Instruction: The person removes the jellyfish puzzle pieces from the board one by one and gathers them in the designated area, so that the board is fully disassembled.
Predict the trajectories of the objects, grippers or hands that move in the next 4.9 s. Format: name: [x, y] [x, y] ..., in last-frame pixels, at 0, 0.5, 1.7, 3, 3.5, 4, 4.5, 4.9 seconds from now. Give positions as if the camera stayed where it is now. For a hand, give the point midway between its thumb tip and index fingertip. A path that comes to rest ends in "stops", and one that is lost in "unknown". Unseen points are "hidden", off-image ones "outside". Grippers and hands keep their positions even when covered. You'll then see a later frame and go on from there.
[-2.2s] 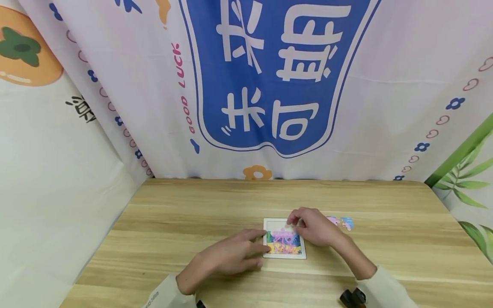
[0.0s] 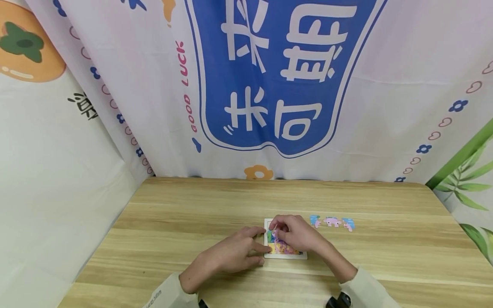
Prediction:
green and pink puzzle piece: [273, 236] [273, 234] [301, 234] [321, 235] stops
small clear suction pick-up tool: [276, 229] [276, 228] [303, 230] [323, 231] stops
right hand: [267, 232] [267, 230] [293, 230] [312, 232] stops

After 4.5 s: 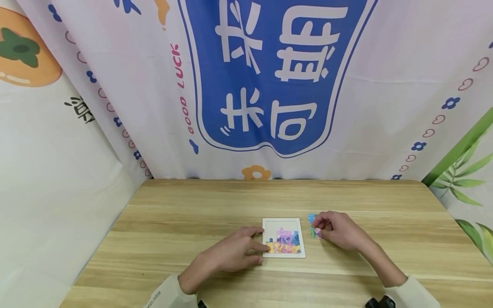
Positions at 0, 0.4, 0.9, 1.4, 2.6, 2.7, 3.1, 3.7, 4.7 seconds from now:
small clear suction pick-up tool: [318, 229] [319, 230] [341, 211] [318, 220] [283, 233] [284, 233] [284, 233] [284, 229] [289, 229]
right hand: [308, 231] [308, 231] [323, 214] [302, 224] [277, 236] [277, 237] [276, 235] [276, 233] [281, 231]

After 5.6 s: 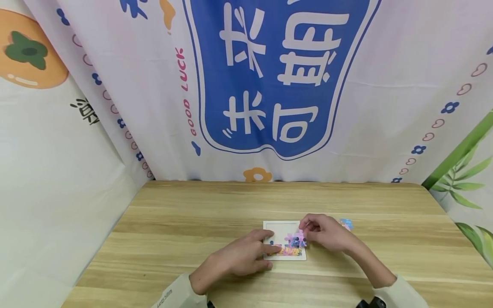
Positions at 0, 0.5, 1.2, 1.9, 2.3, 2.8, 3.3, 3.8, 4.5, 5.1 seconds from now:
pink and purple puzzle piece: [300, 239] [317, 240] [335, 239] [335, 237] [334, 237] [333, 237] [333, 236] [332, 236] [333, 239] hidden
small clear suction pick-up tool: [303, 231] [319, 232] [337, 232] [337, 231] [336, 231] [335, 232] [334, 232] [335, 232] [329, 227] [306, 230]
right hand: [295, 233] [310, 233] [328, 233] [328, 232] [327, 230] [325, 233] [325, 233] [325, 233] [315, 230] [296, 233]

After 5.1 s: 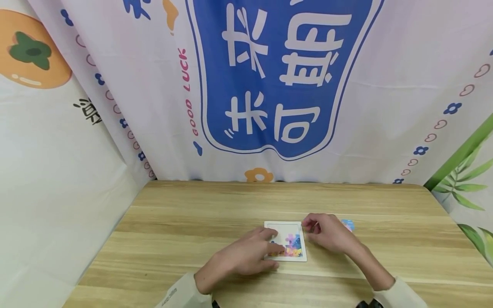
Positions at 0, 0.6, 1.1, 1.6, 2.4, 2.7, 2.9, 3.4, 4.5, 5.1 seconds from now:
pink and dark blue puzzle piece: [294, 240] [294, 240] [295, 240] [294, 240] [299, 240] [311, 241] [316, 241] [331, 240] [352, 239] [351, 239]
small clear suction pick-up tool: [307, 230] [297, 234] [297, 235] [296, 235] [301, 234] [313, 234] [319, 234] [334, 233] [354, 233] [353, 234]
right hand: [298, 233] [290, 238] [289, 239] [289, 238] [293, 235] [304, 236] [310, 236] [324, 235] [345, 235] [343, 234]

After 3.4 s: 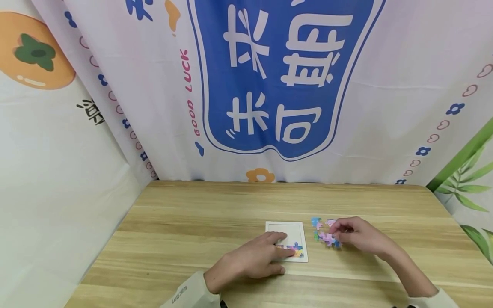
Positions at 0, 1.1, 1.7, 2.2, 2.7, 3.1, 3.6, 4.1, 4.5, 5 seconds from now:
pink and dark blue puzzle piece: [333, 240] [353, 240] stops
small clear suction pick-up tool: [335, 234] [355, 233] [354, 234] [354, 235] [355, 235] [354, 236] [361, 228] [341, 224] [323, 226] [291, 236]
right hand: [325, 236] [347, 236] [345, 235] [346, 236] [346, 236] [347, 236] [346, 228] [327, 226] [308, 229] [284, 239]

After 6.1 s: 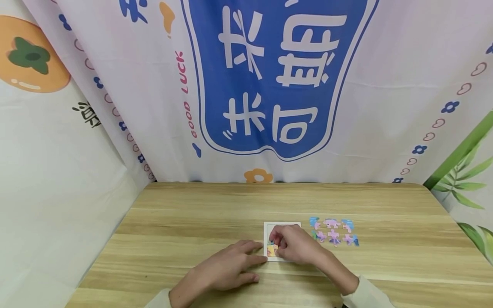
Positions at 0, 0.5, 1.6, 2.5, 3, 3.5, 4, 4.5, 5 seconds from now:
yellow corner puzzle piece: [273, 251] [273, 250] [296, 250] [322, 255] [322, 254] [321, 254] [321, 254] [321, 254] hidden
small clear suction pick-up tool: [275, 246] [275, 245] [298, 243] [324, 247] [323, 247] [323, 248] [323, 249] [323, 248] [309, 244]
right hand: [268, 248] [267, 248] [289, 241] [314, 247] [314, 247] [315, 250] [314, 250] [314, 250] [300, 248]

